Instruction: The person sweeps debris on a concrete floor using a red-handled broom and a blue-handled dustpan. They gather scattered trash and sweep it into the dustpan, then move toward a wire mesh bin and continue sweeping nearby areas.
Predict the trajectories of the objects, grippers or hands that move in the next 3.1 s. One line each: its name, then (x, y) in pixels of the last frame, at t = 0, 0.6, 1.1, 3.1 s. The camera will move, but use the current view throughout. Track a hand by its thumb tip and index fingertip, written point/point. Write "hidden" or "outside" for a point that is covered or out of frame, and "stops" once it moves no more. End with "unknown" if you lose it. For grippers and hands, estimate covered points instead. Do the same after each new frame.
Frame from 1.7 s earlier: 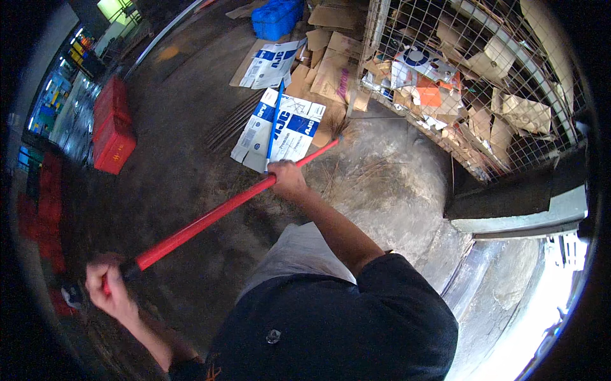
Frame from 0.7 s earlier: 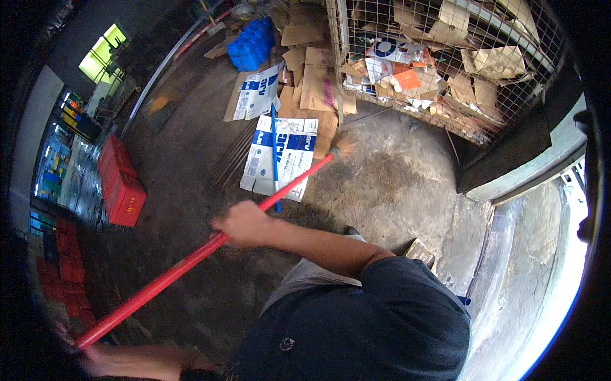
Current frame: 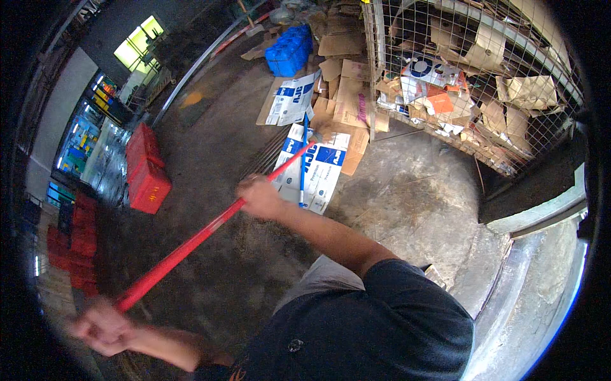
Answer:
red-handled stick broom: (221, 220) (210, 246) (206, 265) (225, 160)
left hand: (98, 332)/(96, 325) (95, 328)/(87, 314) (96, 342)/(91, 335) (108, 140)/(116, 137)
right hand: (245, 209)/(246, 198) (235, 233)/(237, 223) (243, 244)/(244, 236) (258, 173)/(261, 169)

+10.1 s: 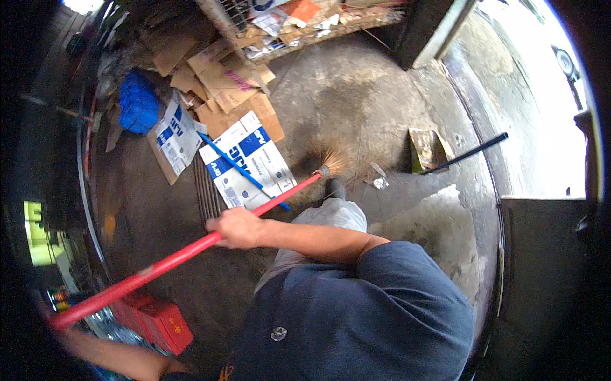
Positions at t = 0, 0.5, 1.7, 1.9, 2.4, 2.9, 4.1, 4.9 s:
red-handled stick broom: (196, 248) (252, 252) (302, 110) (302, 134) (323, 58) (329, 98) (293, 142) (272, 185)
blue-handled dustpan: (432, 157) (432, 157) (432, 157) (432, 157) (430, 155) (435, 169) (389, 258) (383, 257)
right hand: (215, 244)/(219, 231) (263, 239)/(270, 229) (475, 191)/(477, 192) (493, 165)/(499, 173) (491, 144)/(491, 150) (518, 235)/(515, 238) (434, 305)/(435, 307) (417, 296)/(419, 298)

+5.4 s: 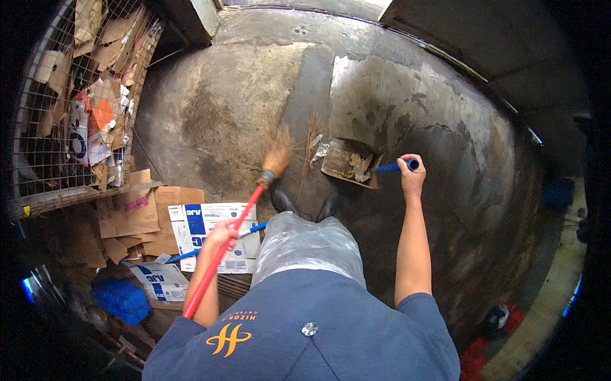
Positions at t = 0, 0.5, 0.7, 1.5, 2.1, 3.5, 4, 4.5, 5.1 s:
red-handled stick broom: (232, 235) (274, 261) (287, 267) (292, 276) (278, 271) (261, 169) (267, 147) (265, 194) (275, 227)
blue-handled dustpan: (361, 166) (367, 164) (370, 165) (381, 176) (382, 176) (380, 186) stops
left hand: (237, 235)/(239, 219) (288, 258)/(291, 238) (298, 267)/(301, 245) (297, 280)/(296, 262) (284, 283)/(276, 261) (281, 160)/(284, 149) (280, 146)/(292, 131) (276, 196)/(280, 180) (285, 228)/(286, 212)
right hand: (400, 159)/(404, 159) (397, 154)/(402, 156) (408, 156)/(413, 156) (429, 176)/(433, 175) (442, 173)/(445, 174) (440, 180)/(441, 182) (439, 175)/(440, 178) (433, 183)/(436, 184) (419, 195)/(421, 193)

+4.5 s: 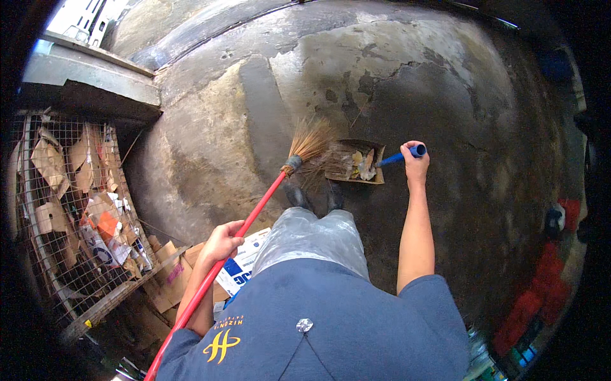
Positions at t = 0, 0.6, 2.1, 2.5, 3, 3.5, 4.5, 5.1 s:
red-handled stick broom: (234, 242) (263, 260) (327, 321) (332, 337) (345, 337) (347, 341) (349, 319) (333, 308)
blue-handled dustpan: (366, 163) (371, 167) (385, 191) (389, 196) (397, 192) (396, 189) (398, 199) (399, 193)
left hand: (242, 240)/(243, 223) (271, 258)/(269, 241) (334, 327)/(327, 309) (336, 350)/(328, 332) (352, 345)/(341, 328) (356, 353)/(343, 338) (353, 311)/(342, 300) (338, 284)/(331, 272)
right hand: (403, 146)/(407, 145) (391, 167)/(395, 164) (413, 173)/(416, 169) (409, 173)/(411, 170) (416, 171)/(419, 167) (433, 159)/(435, 158) (437, 179)/(440, 176) (431, 173)/(434, 169)

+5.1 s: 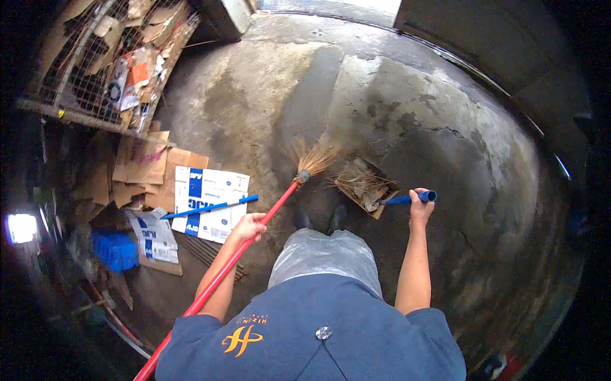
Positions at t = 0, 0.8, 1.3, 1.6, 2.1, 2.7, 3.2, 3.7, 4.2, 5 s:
red-handled stick broom: (242, 250) (237, 255) (232, 224) (217, 221) (238, 228) (211, 252) (225, 216) (250, 227) (271, 154) (342, 125)
blue-handled dustpan: (372, 191) (363, 185) (361, 183) (360, 184) (364, 187) (361, 190) (371, 190) (385, 200) (415, 200) (435, 188)
left hand: (264, 229)/(266, 217) (244, 250)/(243, 235) (255, 205)/(261, 194) (232, 215)/(238, 201) (247, 228)/(253, 214) (228, 223)/(230, 214) (233, 214)/(234, 204) (264, 228)/(268, 209) (289, 140)/(288, 129) (358, 126)/(360, 119)
right hand: (413, 192)/(417, 191) (416, 184)/(419, 183) (415, 191)/(419, 190) (416, 189)/(420, 190) (420, 204)/(424, 204) (415, 209)/(419, 207) (411, 202)/(414, 202) (442, 234)/(443, 237) (468, 257)/(468, 257) (470, 216)/(471, 218)

